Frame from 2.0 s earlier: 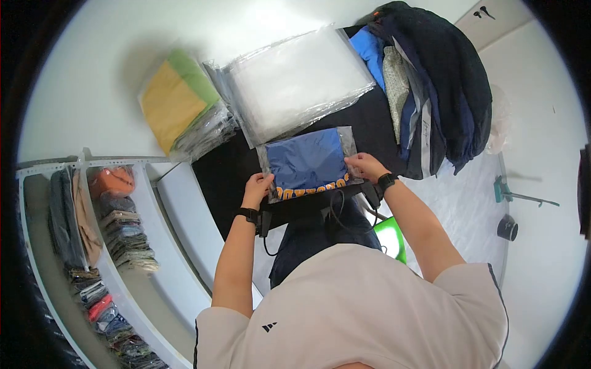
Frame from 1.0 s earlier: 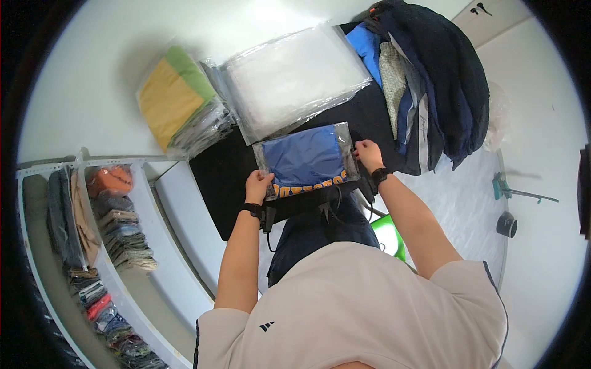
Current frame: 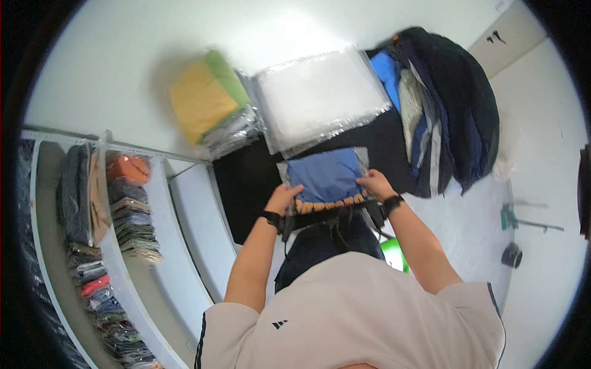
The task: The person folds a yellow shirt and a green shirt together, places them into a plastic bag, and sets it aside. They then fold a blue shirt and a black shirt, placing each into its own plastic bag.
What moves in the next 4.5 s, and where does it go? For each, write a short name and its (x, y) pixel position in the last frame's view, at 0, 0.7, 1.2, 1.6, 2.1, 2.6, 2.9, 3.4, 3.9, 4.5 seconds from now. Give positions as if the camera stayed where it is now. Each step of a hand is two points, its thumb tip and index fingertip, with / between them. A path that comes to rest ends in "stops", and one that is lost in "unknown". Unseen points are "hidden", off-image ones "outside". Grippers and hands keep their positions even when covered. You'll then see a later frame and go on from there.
blue shirt with orange lettering in a clear plastic bag: (326, 180) (189, 102) (204, 88) (206, 91) (205, 91) (214, 83) stops
black long-sleeved shirt: (456, 95) (456, 95) (456, 95) (456, 95) (456, 95) (456, 95) (456, 95) (456, 95) (463, 90) (490, 75)
left hand: (301, 186)/(300, 188) (197, 151)/(191, 145) (206, 106)/(213, 105) (215, 108)/(229, 115) (192, 129)/(182, 133) (205, 111)/(189, 108) (198, 117)/(179, 119) (256, 178)/(253, 175) (285, 195)/(284, 193) (310, 168)/(310, 164)
right hand: (357, 180)/(363, 179) (242, 34)/(243, 8) (346, 118)/(343, 109) (351, 132)/(347, 125) (354, 144)/(350, 138) (385, 156)/(383, 152) (381, 156)/(378, 152) (414, 127)/(412, 123) (439, 80)/(446, 77) (523, 67)/(521, 66)

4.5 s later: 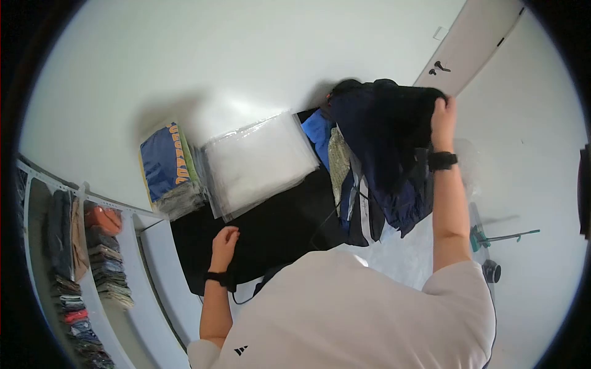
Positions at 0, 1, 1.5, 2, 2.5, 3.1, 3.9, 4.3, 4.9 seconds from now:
black long-sleeved shirt: (414, 115) (345, 214) (239, 223) (249, 209) (276, 214) (276, 215) (277, 215) (275, 213) (268, 207)
left hand: (235, 233)/(236, 230) (261, 211)/(262, 201) (153, 236)/(153, 229) (228, 269)/(219, 258) (245, 251)/(243, 244) (233, 245)/(225, 243) (220, 225)/(217, 220) (228, 202)/(222, 194) (216, 196)/(213, 195)
right hand: (439, 99)/(438, 98) (448, 174)/(433, 166) (311, 135)/(308, 126) (265, 115)/(255, 109) (360, 167)/(357, 164) (321, 213)/(324, 220) (332, 181)/(334, 183) (308, 165)/(313, 158) (312, 160)/(312, 155)

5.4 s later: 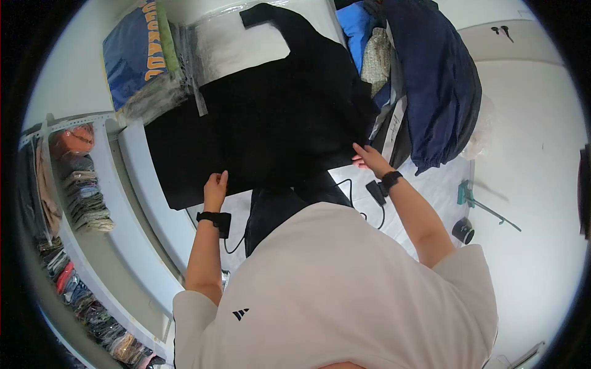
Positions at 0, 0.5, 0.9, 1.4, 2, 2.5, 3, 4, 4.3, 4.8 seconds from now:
black long-sleeved shirt: (282, 122) (282, 128) (284, 129) (284, 127) (282, 129) (292, 119) (292, 115) (283, 124) (282, 123) (277, 130)
left hand: (227, 172)/(223, 176) (224, 175)/(219, 174) (229, 173)/(223, 175) (225, 177)/(224, 182) (214, 174)/(219, 175) (266, 173)/(260, 161) (218, 116)/(224, 111) (224, 131)/(206, 116) (225, 136)/(211, 126) (207, 160)/(204, 158)
right hand: (354, 147)/(357, 152) (363, 160)/(360, 153) (363, 121)/(372, 120) (346, 166)/(354, 173) (362, 146)/(355, 155) (373, 124)/(373, 120) (355, 123)/(362, 109) (352, 139)/(359, 127) (354, 135)/(359, 125) (352, 137)/(357, 131)

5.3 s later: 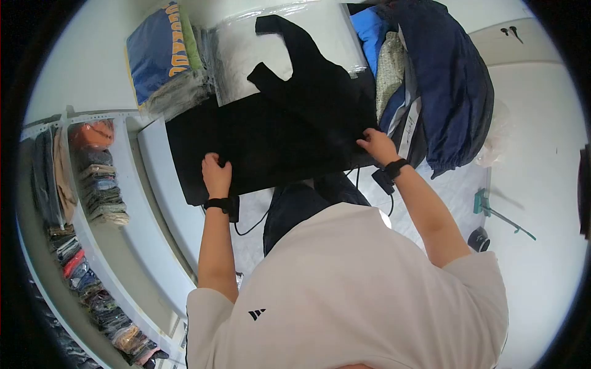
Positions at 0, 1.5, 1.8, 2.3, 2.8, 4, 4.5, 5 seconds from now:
left hand: (226, 161)/(217, 158) (238, 174)/(240, 171) (233, 176)/(236, 172) (261, 178)/(262, 158) (226, 135)/(225, 120) (232, 153)/(240, 148) (244, 131)/(246, 121) (235, 118)/(235, 112)
right hand: (361, 140)/(366, 136) (364, 148)/(366, 140) (364, 149)/(365, 141) (331, 154)/(310, 148) (330, 84)/(324, 74) (342, 111)/(339, 98) (323, 122)/(319, 108) (357, 85)/(354, 85)

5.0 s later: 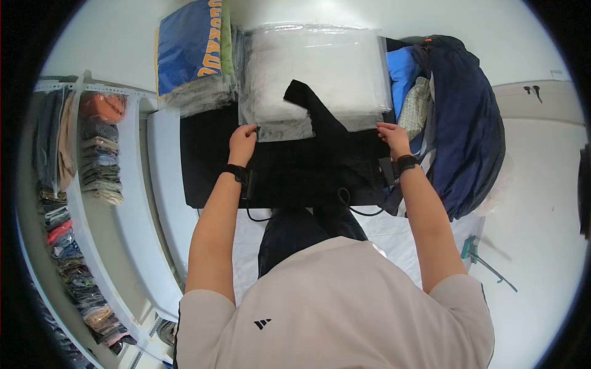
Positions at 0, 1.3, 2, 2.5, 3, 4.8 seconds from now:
black long-sleeved shirt: (316, 166) (323, 158) (317, 158) (307, 163) (302, 168) (286, 171)
left hand: (254, 133)/(255, 126) (275, 157)/(282, 139) (263, 172)/(259, 158) (246, 167)/(243, 155) (242, 165)/(227, 170) (219, 175)/(214, 177)
right hand: (379, 126)/(376, 125) (376, 145)/(367, 131) (373, 152)/(369, 143) (365, 148)/(367, 140) (334, 165)/(327, 148) unknown

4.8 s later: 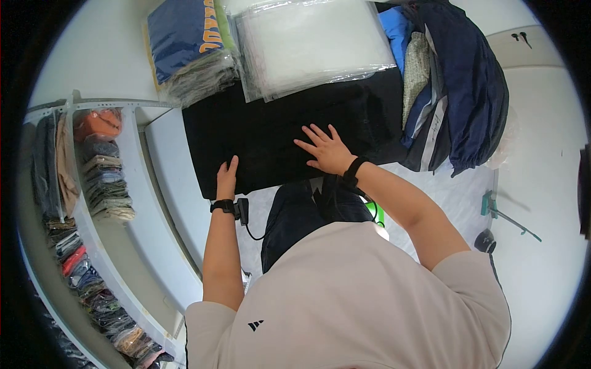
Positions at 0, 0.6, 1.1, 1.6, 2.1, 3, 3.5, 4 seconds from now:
black long-sleeved shirt: (303, 140) (324, 141) (354, 126) (384, 117) (372, 116) (375, 121) (364, 125) (349, 116)
left hand: (234, 156)/(228, 162) (276, 146)/(258, 142) (342, 117)/(321, 109) (392, 105)/(377, 98) (377, 108)/(364, 102) (386, 137)/(382, 123) (355, 145)/(358, 119) (346, 146)/(347, 116)

